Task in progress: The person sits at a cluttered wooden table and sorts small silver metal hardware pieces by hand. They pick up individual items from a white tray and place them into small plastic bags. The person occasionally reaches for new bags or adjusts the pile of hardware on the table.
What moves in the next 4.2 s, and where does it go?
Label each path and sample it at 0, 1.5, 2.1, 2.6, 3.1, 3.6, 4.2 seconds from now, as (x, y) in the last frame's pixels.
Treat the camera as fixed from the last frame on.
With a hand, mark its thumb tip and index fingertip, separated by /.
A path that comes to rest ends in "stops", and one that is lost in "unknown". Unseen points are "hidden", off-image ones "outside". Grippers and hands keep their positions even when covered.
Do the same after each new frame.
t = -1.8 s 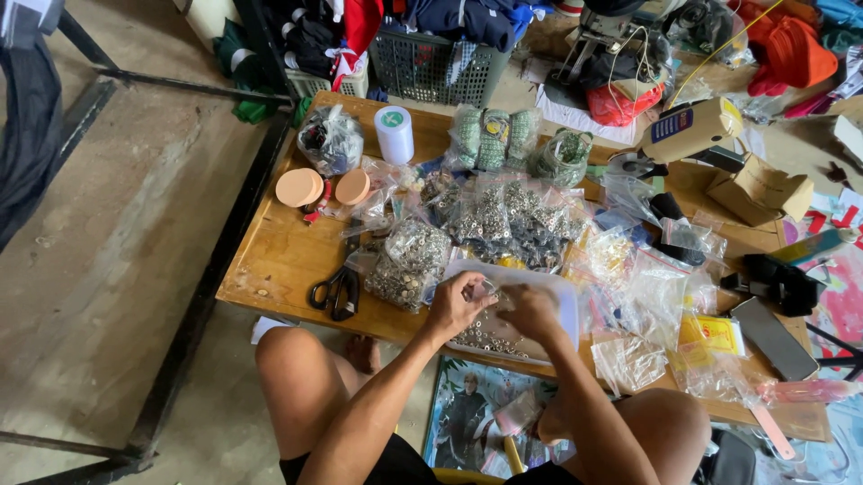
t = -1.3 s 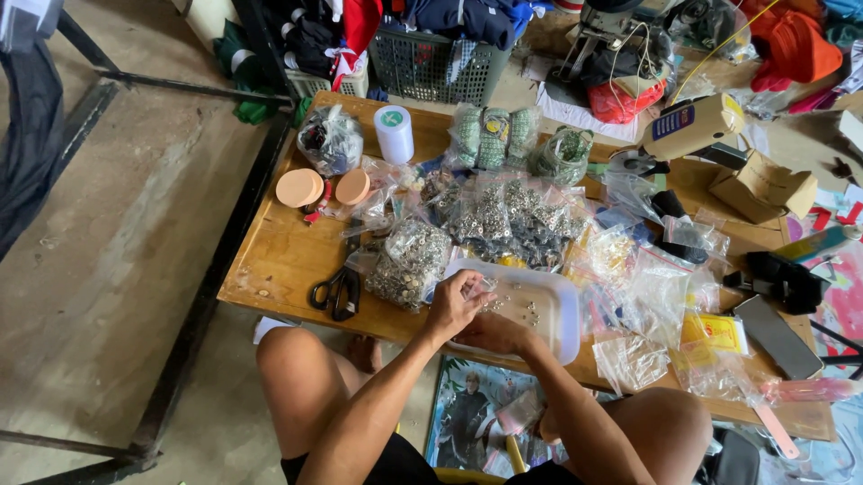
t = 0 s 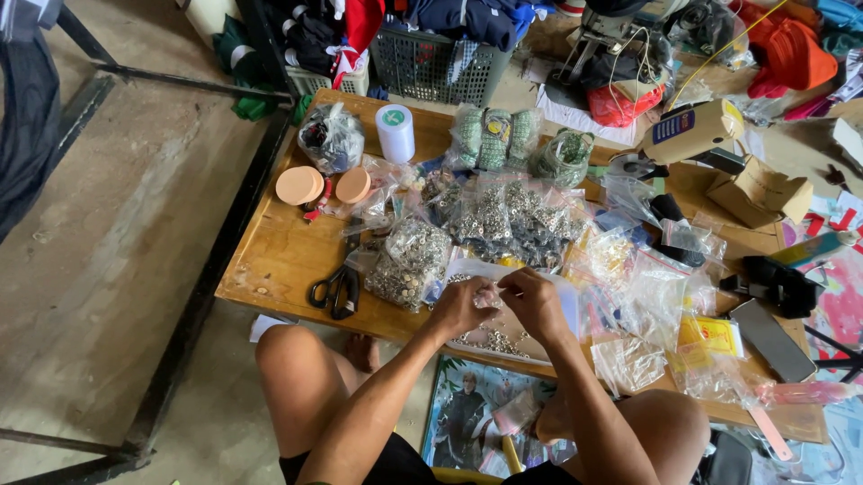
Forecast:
left hand: (498, 314)/(493, 291) (505, 314)/(493, 290) (498, 314)/(494, 290) (498, 314)/(493, 291) (498, 294)/(499, 286) stops
right hand: (504, 294)/(497, 284) (518, 306)/(512, 296) (506, 291)/(495, 283) (508, 290)/(504, 281) (504, 308)/(501, 307) (502, 302)/(504, 296) (497, 301)/(497, 298)

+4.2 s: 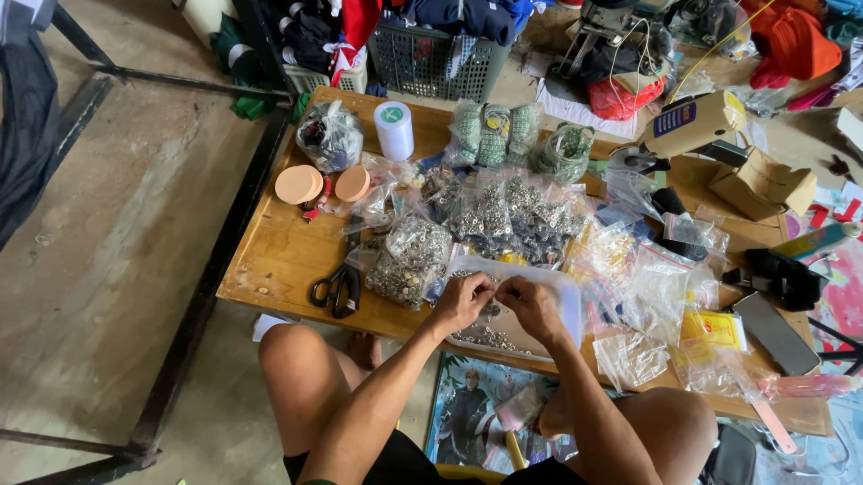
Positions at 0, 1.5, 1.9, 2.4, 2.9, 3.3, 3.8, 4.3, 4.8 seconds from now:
small clear zip bag: (491, 303) (493, 187) (496, 190) hidden hidden hidden hidden hidden hidden
small clear zip bag: hidden hidden hidden hidden hidden (596, 357) (598, 354) (574, 282) (521, 298)
left hand: (492, 295)/(494, 294) (493, 207)/(492, 204) (498, 202)/(482, 194) (472, 270)/(470, 278) (472, 282)/(471, 275) (472, 284)/(468, 278) (472, 288)/(467, 282) (491, 291)/(493, 284) (499, 305)/(500, 299)
right hand: (495, 297)/(495, 293) (477, 299)/(477, 296) (484, 297)/(483, 294) (525, 312)/(523, 304) (534, 291)/(533, 285) (584, 321)/(589, 321) (595, 318)/(594, 317) (603, 286)/(601, 275) (560, 315)/(555, 314)

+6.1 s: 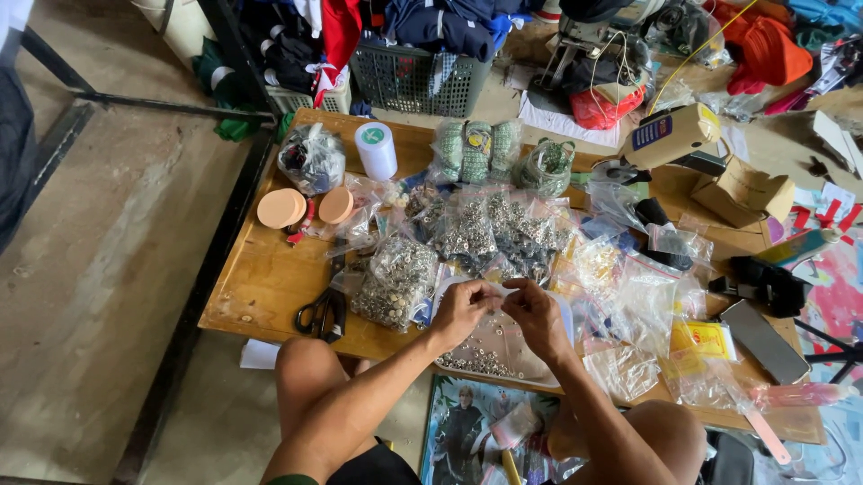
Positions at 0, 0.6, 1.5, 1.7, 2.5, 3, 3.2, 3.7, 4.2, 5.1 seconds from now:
small clear zip bag: (496, 302) (493, 306) (496, 303) (496, 308) (491, 311) (491, 308) (493, 297) (456, 283) stops
left hand: (510, 305)/(504, 305) (509, 307)/(494, 306) (514, 335)/(503, 311) (520, 335)/(510, 306) (507, 321)/(501, 287) (502, 317)/(496, 310) (489, 298)/(482, 285) (472, 280)/(468, 275) (471, 279)/(464, 276) (477, 287)/(467, 281)
right hand: (505, 307)/(505, 288) (501, 307)/(505, 300) (503, 315)/(499, 316) (509, 316)/(504, 311) (499, 311)/(492, 307) (495, 311)/(487, 297) (519, 294)/(513, 292) (447, 329)/(447, 309) (442, 349)/(449, 347) (449, 341)/(459, 353)

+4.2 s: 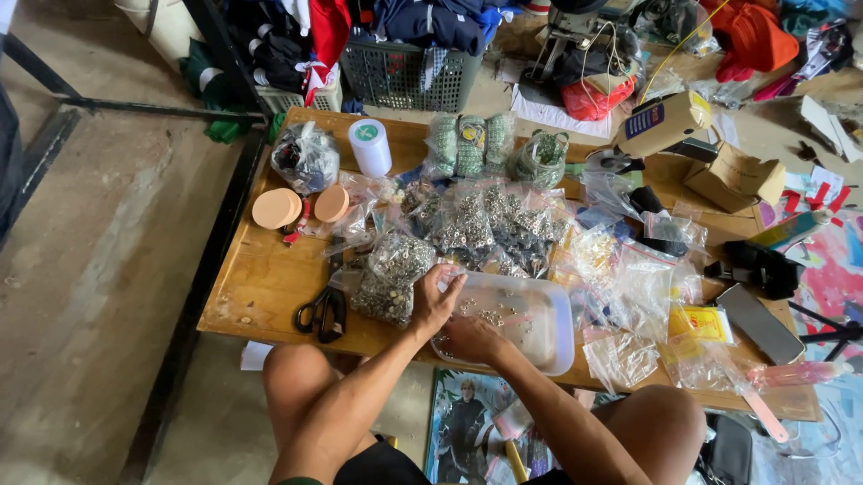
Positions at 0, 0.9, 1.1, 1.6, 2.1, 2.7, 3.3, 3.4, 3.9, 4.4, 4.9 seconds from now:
small clear zip bag: (450, 280) (456, 284) (459, 288) (488, 319) (486, 320) (487, 319) (484, 311) (483, 307) (478, 310) (486, 313) (488, 315)
handful of small silver metal pieces: hidden hidden (501, 330) (521, 318) (503, 317) (494, 315) hidden hidden hidden hidden hidden
left hand: (467, 275)/(460, 272) (474, 283)/(463, 277) (476, 285)/(465, 278) (498, 339)/(491, 313) (494, 338)/(490, 318) (498, 337)/(491, 315) (494, 321)/(486, 304) (493, 318)/(485, 299) (480, 316)/(476, 294) (489, 323)/(491, 301) (498, 329)/(500, 305)
right hand: (440, 346)/(447, 343) (447, 338)/(458, 350) (487, 302)/(489, 323) (510, 296)/(510, 301) (500, 314)/(495, 307) (497, 306)/(495, 301) (514, 312)/(501, 309) (496, 330)/(487, 326) (474, 359)/(468, 363) (513, 317)/(508, 308) (500, 310)/(492, 304)

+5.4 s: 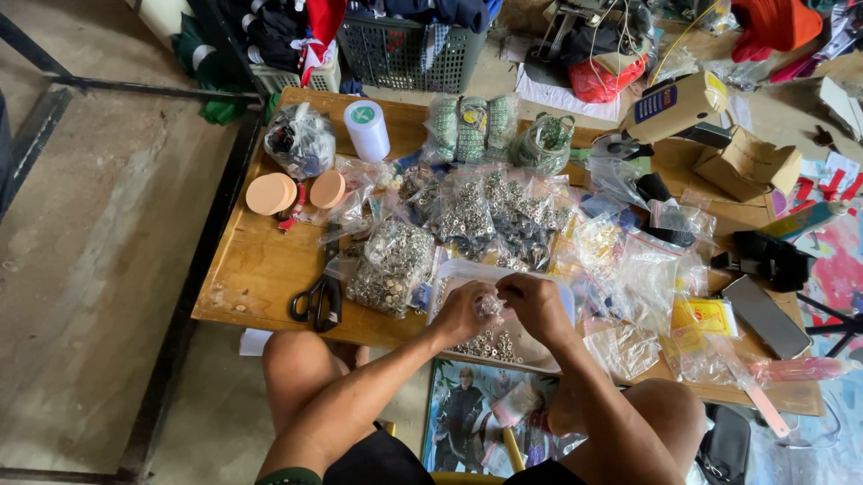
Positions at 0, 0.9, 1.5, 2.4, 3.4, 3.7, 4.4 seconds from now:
small clear zip bag: (488, 306) (475, 290) (488, 299) (491, 305) (488, 309) stops
left hand: (499, 318)/(498, 294) (491, 298)/(484, 280) (492, 312)/(495, 286) (495, 295)/(495, 295) (491, 295)/(489, 298) (492, 299)/(491, 302) (498, 297)/(497, 301)
right hand: (501, 295)/(496, 290) (488, 355)/(487, 358) (502, 287)/(495, 280) (500, 297)/(499, 293) (498, 299)/(497, 296) (497, 301)/(496, 301) (499, 304)/(500, 305)

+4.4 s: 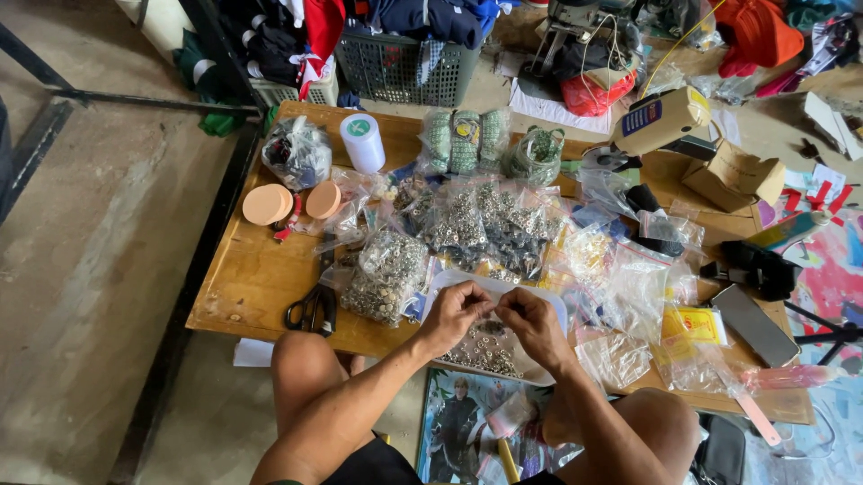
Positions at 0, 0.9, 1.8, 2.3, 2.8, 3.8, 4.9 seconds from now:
small clear zip bag: (491, 321) (472, 299) (490, 194) hidden hidden hidden hidden
small clear zip bag: hidden (510, 303) (516, 338) (514, 341) (516, 342) (514, 335) (497, 321)
left hand: (497, 305)/(496, 309) (484, 292)/(484, 296) (493, 211)/(479, 209) (474, 258)/(500, 207) (475, 253)/(493, 204) (459, 288)/(462, 281) (511, 322)/(503, 323)
right hand: (498, 313)/(498, 313) (510, 297)/(512, 291) (512, 301)/(511, 297) (512, 303)/(509, 298) (518, 303)/(515, 298) (520, 327)/(511, 324) (507, 323)/(503, 300)

